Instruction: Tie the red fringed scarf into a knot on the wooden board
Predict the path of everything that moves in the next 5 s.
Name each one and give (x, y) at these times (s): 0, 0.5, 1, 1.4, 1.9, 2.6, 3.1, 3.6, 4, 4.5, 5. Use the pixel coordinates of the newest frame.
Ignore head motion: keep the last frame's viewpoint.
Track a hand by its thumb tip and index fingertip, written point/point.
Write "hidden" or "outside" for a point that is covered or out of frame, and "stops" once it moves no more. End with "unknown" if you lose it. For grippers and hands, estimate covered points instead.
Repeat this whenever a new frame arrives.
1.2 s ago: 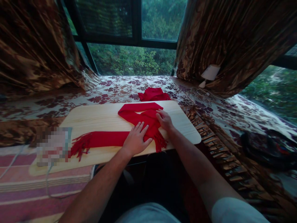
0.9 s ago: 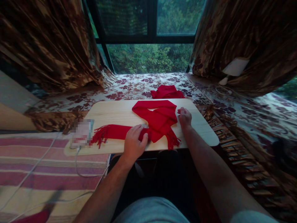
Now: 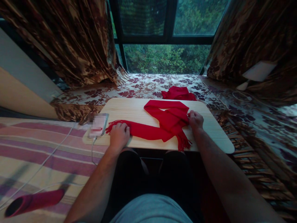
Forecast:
left hand: (128, 127)/(127, 129) (130, 127)/(126, 123) (130, 122)/(124, 114) (114, 121)/(111, 116) (121, 121)/(121, 120) (121, 121)/(120, 121) (121, 121)/(121, 121) (128, 121)/(127, 121) (132, 123)/(132, 123) stops
right hand: (192, 109)/(187, 115) (191, 111)/(187, 116) (191, 110)/(188, 116) (197, 109)/(190, 114) (196, 108)/(189, 115) (196, 109)/(189, 115) (195, 109)/(189, 114) (193, 110)/(189, 116) (181, 119)/(178, 117) (174, 123)/(168, 121) (177, 120)/(172, 119)

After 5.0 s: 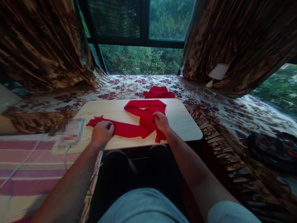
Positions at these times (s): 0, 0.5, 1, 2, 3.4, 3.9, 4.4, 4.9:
red fringed scarf: (146, 120) (146, 120) (147, 119) (146, 120) (139, 112) (138, 112) (136, 117) (137, 121)
left hand: (112, 125)/(113, 125) (112, 125)/(112, 125) (112, 126)/(113, 126) (140, 117)/(145, 110) (88, 111)/(97, 112) (102, 125)/(100, 115) (91, 122)/(90, 118) (114, 130)/(116, 126)
right hand: (156, 117)/(151, 116) (157, 115)/(154, 114) (158, 119)/(154, 114) (156, 118)/(151, 111) (165, 114)/(162, 111) (167, 110)/(168, 108) (172, 108)/(172, 104) (149, 118)/(150, 119)

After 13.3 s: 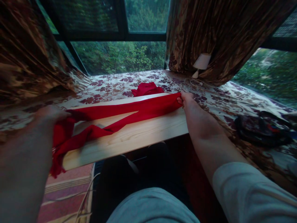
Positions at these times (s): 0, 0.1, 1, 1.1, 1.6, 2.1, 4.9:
red fringed scarf: (128, 111) (128, 111) (126, 112) (126, 112) (121, 112) (120, 112) (120, 124)
right hand: (180, 92)/(180, 94) (176, 93)/(176, 94) (161, 109)/(160, 109) (161, 108)/(161, 108) (159, 107)/(159, 106) (161, 106)/(161, 106) (174, 106)/(175, 103)

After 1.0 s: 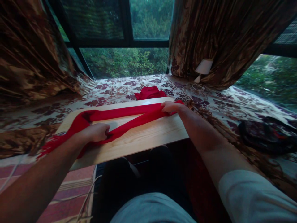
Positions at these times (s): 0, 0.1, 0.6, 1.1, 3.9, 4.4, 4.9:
red fringed scarf: (130, 115) (129, 115) (125, 115) (124, 114) (124, 127) (124, 128) (125, 133)
left hand: (106, 137)/(106, 135) (103, 136)/(104, 135) (84, 127)/(81, 123) (70, 127)/(62, 121) (95, 136)/(95, 137) (95, 144)/(98, 139) (92, 159)/(98, 151)
right hand: (163, 113)/(163, 113) (164, 111)/(163, 112) (162, 111)/(162, 110) (163, 110)/(163, 109) (176, 110)/(177, 107) (155, 117)/(149, 115) (161, 120)/(158, 119)

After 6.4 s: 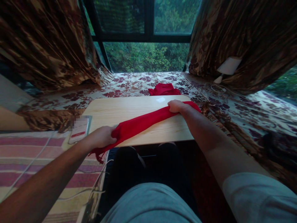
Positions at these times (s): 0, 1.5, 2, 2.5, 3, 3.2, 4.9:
red fringed scarf: (142, 123) (144, 117) (143, 116) (142, 115) (142, 116) (142, 116) (140, 117)
left hand: (116, 139)/(119, 135) (122, 121)/(120, 123) (121, 118)/(122, 118) (118, 115)/(117, 119) (120, 121)/(115, 120) (118, 116)/(116, 117) (101, 122)/(99, 125)
right hand: (171, 110)/(169, 108) (179, 110)/(178, 107) unknown

